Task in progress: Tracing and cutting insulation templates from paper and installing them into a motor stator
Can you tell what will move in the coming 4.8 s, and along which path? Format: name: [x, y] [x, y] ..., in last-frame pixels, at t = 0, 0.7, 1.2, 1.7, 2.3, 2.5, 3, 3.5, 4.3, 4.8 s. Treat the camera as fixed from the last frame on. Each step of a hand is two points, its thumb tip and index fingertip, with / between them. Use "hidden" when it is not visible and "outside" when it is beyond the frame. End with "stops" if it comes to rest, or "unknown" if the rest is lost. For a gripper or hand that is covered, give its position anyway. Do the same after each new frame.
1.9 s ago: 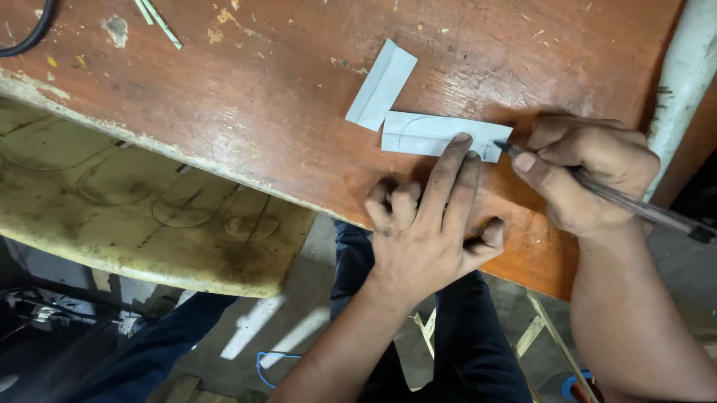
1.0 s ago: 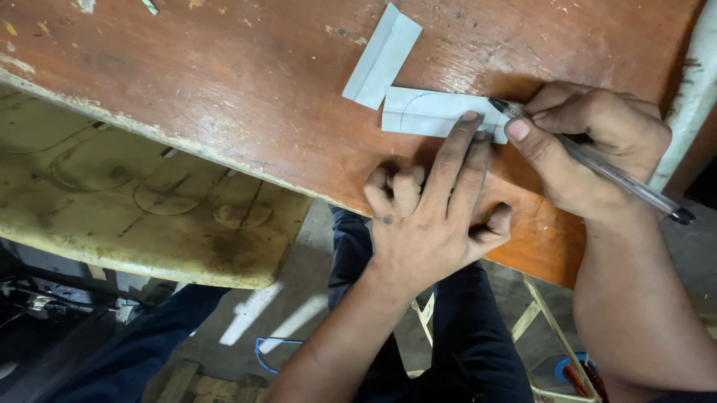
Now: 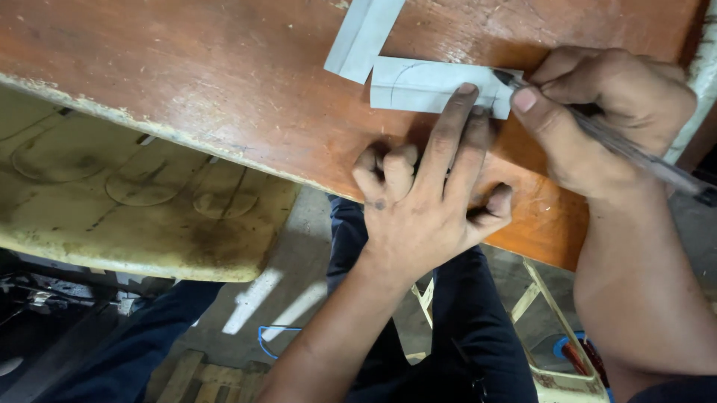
ballpoint pen: [611, 138] [614, 132] [616, 128] [626, 132] outside hidden hidden hidden hidden outside
white paper strip with traced curves: [444, 88] [446, 86] [447, 86] [449, 84] [452, 103] stops
left hand: [497, 178]/[476, 112] [499, 175]/[478, 115] [501, 176]/[480, 111] [510, 175]/[481, 108] [522, 233]/[500, 171] outside unknown
right hand: [510, 81]/[534, 114] [526, 77]/[558, 112] [525, 76]/[559, 104] [532, 79]/[570, 119] [647, 185]/[671, 180] outside/[663, 378] unknown

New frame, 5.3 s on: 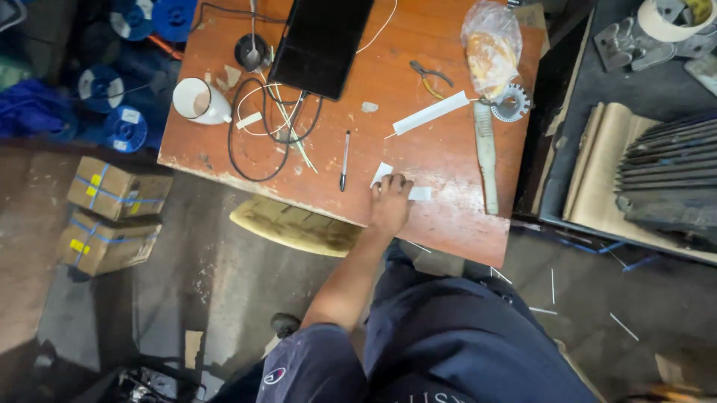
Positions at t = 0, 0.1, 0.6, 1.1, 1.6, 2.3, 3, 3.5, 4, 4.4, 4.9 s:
white paper strip with traced curves: [412, 193] [408, 198] [433, 215] [365, 184] [305, 157] [314, 143] [327, 138] [333, 136] [328, 133] [319, 130] [342, 133]
orange-handled scissors: [619, 376] [593, 382] [497, 162] [455, 149] [328, 180] [315, 157] [325, 151] [330, 155] [335, 157] [332, 162] [337, 157]
left hand: [411, 203]/[411, 186] [406, 196]/[410, 188] [442, 222]/[441, 215] [388, 185]/[383, 178] [324, 141]/[330, 157] [336, 126]/[332, 159] [358, 131]/[358, 131] [363, 137]/[362, 133] [353, 131]/[351, 123] [340, 125]/[338, 107] [367, 135]/[366, 116]
right hand: [696, 317]/[697, 293] [646, 333]/[652, 308] [455, 214]/[461, 180] [419, 211]/[425, 171] [350, 241]/[354, 190] [352, 227]/[359, 196] [352, 220]/[368, 203] [356, 218]/[370, 203] [360, 219]/[369, 203] [362, 229]/[371, 206] [373, 235]/[380, 202]

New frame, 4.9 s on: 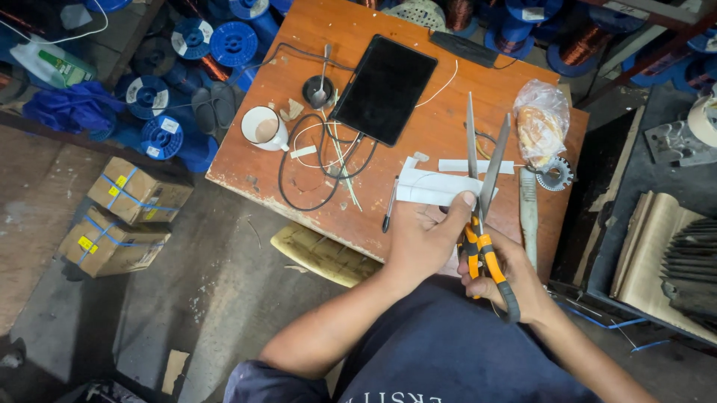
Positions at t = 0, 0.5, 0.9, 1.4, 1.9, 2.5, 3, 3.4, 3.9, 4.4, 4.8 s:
white paper strip with traced curves: [443, 188] [444, 190] [436, 185] [433, 181] [429, 176] [418, 177] [474, 228] [464, 196] [474, 193] stops
orange-handled scissors: [476, 218] [480, 219] [477, 222] [474, 224] [470, 226] [493, 216] [554, 176] [497, 218] [482, 219] [477, 222] [479, 225]
left hand: [475, 195]/[474, 177] [482, 195]/[480, 185] [467, 202]/[473, 189] [458, 206]/[465, 199] [442, 212]/[441, 217] [451, 191]/[452, 194] [470, 251]/[468, 250] [465, 198]/[461, 209] [477, 192]/[464, 216] stops
right hand: [466, 291]/[463, 257] [467, 281]/[466, 262] [465, 290]/[468, 268] [460, 289]/[470, 274] [456, 289]/[465, 269] [481, 283]/[465, 239] [487, 221]/[505, 187] [470, 286]/[464, 252] [468, 285]/[463, 252] [471, 291]/[460, 252] [460, 285]/[462, 261]

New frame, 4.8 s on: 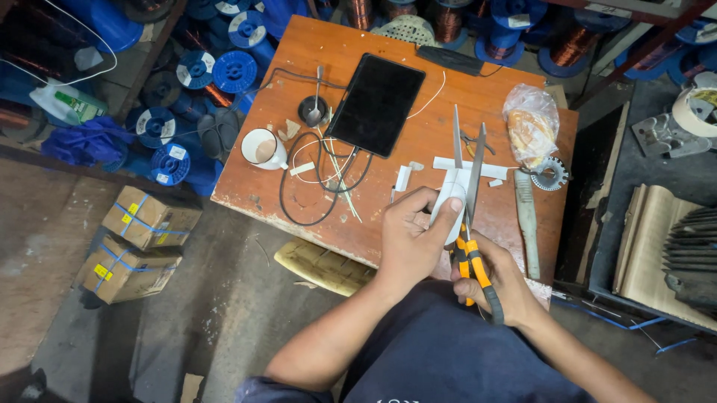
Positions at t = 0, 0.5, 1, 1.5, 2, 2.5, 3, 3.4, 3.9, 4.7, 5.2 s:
white paper strip with traced curves: [450, 201] [447, 203] [436, 206] [422, 213] [419, 214] [417, 211] [411, 199] [435, 196] [553, 257] outside outside
orange-handled scissors: [464, 228] [462, 227] [458, 231] [452, 236] [450, 239] [450, 237] [459, 229] [483, 246] [490, 265] stops
left hand: [456, 199]/[448, 221] [450, 205]/[442, 221] [439, 209]/[434, 218] [430, 212]/[410, 227] [426, 216]/[411, 228] [424, 214]/[403, 221] [417, 200]/[415, 202] [438, 195]/[434, 184] [567, 254]/[548, 252] outside outside
right hand: [448, 288]/[453, 265] [448, 293]/[457, 274] [446, 296]/[456, 275] [446, 297]/[449, 272] [444, 302]/[448, 275] [444, 296]/[451, 275] [453, 271]/[458, 253] [488, 278]/[498, 256] [566, 278]/[556, 274] outside outside

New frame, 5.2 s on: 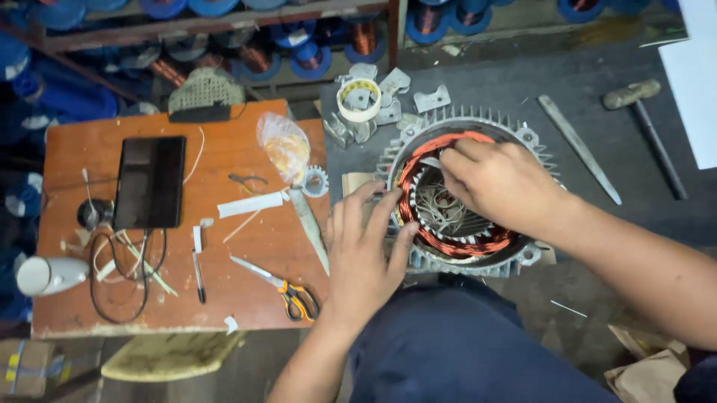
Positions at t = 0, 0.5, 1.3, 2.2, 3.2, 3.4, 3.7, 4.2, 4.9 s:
left hand: [413, 223]/[402, 190] [409, 226]/[399, 195] [410, 174]/[411, 162] [407, 195]/[411, 198] [404, 203]/[406, 203] [408, 205]/[406, 201] [406, 209]/[400, 182] [406, 219]/[406, 202] [411, 201]/[407, 190]
right hand: [453, 175]/[458, 172] [457, 162]/[440, 164] [459, 145]/[454, 149] [437, 153]/[416, 165] [443, 157]/[416, 167] [440, 161]/[405, 171] [437, 159]/[408, 171] [425, 154]/[404, 179] [441, 156]/[430, 144]

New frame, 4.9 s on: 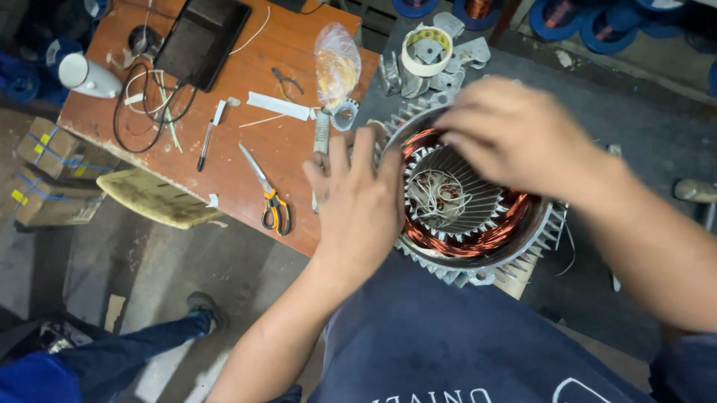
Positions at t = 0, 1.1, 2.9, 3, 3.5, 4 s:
left hand: [390, 167]/[393, 154] [389, 172]/[387, 159] [403, 170]/[416, 136] [399, 173]/[406, 150] [347, 194]/[345, 172] [329, 149]/[344, 131]
right hand: [445, 139]/[440, 121] [440, 127]/[428, 129] [543, 61]/[553, 83] [551, 86]/[550, 74] [448, 106]/[430, 87] [440, 141]/[425, 98]

